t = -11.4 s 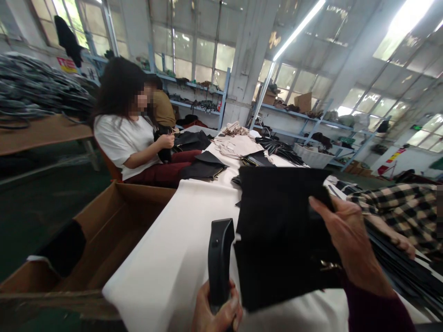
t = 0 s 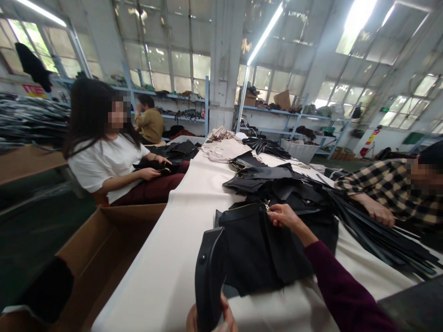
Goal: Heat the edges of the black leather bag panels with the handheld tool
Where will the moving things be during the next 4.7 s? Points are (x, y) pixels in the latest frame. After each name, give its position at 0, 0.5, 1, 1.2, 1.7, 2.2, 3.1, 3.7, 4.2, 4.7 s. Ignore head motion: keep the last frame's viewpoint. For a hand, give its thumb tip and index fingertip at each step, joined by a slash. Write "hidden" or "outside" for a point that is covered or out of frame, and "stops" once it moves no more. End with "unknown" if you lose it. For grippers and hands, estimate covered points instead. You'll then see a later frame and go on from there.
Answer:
black handheld tool: hidden hidden (223, 290) (222, 302) (221, 321) outside outside outside (244, 308) (240, 299)
black leather bag panel with gold zipper: (260, 249) (262, 257) (248, 272) (245, 284) (249, 275) (252, 289) (263, 273) (274, 267) (270, 254) (270, 259)
right hand: (270, 210)/(271, 209) (267, 213)/(267, 212) (269, 235)/(268, 230) (269, 238)/(273, 238) (273, 242)/(280, 244) (292, 268)/(288, 262) (308, 280)/(305, 258) (302, 243)/(299, 236) (298, 240)/(299, 225) (299, 248)/(299, 239)

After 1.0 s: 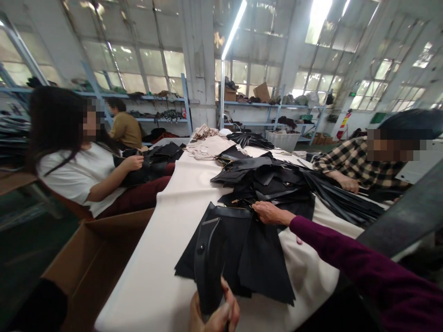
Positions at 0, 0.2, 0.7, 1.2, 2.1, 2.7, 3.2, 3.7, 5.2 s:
black handheld tool: (210, 265) (209, 274) (208, 286) (236, 298) outside (214, 305) (227, 273) (225, 269) (207, 266)
black leather bag panel with gold zipper: (239, 254) (236, 264) (235, 252) (235, 259) (245, 246) (254, 240) (251, 231) (252, 235) (252, 245)
left hand: (228, 303)/(229, 295) (227, 308)/(227, 296) (233, 329)/(232, 312) outside/(253, 320) outside (226, 325)/(232, 311) (240, 319)/(244, 301) (236, 301)/(240, 291) (227, 295)/(231, 290)
right hand: (254, 219)/(253, 214) (254, 221)/(257, 220) (253, 221)/(260, 222) (264, 235)/(263, 233) (278, 242)/(277, 227) (273, 215)/(272, 211) (272, 214)/(273, 203) (274, 221)/(274, 214) (263, 207)/(269, 215)

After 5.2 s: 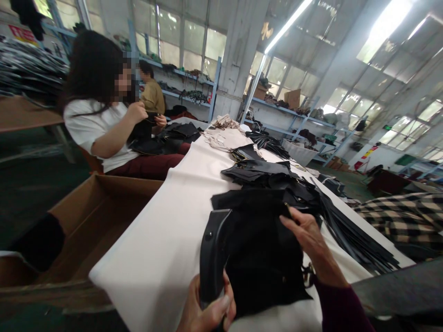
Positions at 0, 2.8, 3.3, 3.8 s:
black leather bag panel with gold zipper: (260, 251) (263, 210) (273, 248) (274, 260)
right hand: (281, 217)/(285, 227) (284, 184)/(273, 184) (271, 215)/(264, 216) (271, 239)/(255, 228)

